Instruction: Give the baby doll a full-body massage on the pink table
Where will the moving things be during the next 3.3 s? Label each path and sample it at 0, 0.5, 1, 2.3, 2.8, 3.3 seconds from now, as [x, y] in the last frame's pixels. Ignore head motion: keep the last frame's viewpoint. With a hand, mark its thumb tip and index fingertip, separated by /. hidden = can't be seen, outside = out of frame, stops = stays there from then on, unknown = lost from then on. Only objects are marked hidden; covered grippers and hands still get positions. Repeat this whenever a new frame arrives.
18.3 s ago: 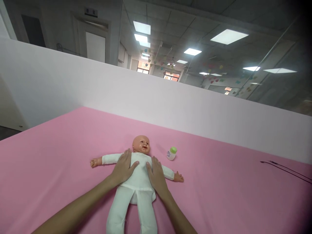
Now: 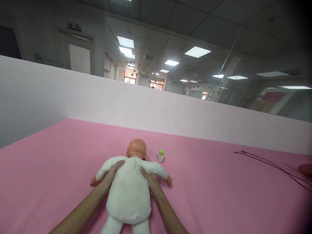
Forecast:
right hand: [143, 166]/[144, 155] [140, 168]/[142, 159] [149, 178]/[148, 176] [161, 153]/[159, 148] [145, 157]/[148, 145] [132, 164]/[134, 150]

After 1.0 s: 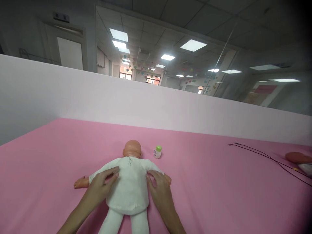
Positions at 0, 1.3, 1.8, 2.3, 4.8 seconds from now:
left hand: [120, 173]/[120, 170] [151, 137]/[159, 145] [147, 145]/[158, 147] [131, 149]/[142, 150] unknown
right hand: [146, 175]/[145, 173] [158, 149]/[156, 144] [141, 155]/[144, 142] [128, 162]/[130, 147] [134, 187]/[131, 193]

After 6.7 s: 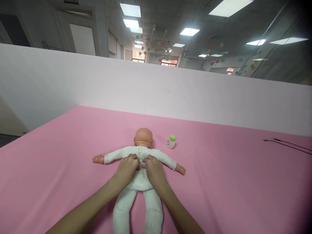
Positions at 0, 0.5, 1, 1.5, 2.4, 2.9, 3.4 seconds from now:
left hand: [132, 164]/[136, 169] [133, 171]/[136, 178] [133, 184]/[138, 190] [137, 154]/[140, 157] unknown
right hand: [146, 164]/[144, 168] [146, 172]/[143, 176] [147, 183]/[143, 189] [149, 161]/[146, 160] [147, 159]/[143, 160] [148, 168]/[143, 170] unknown

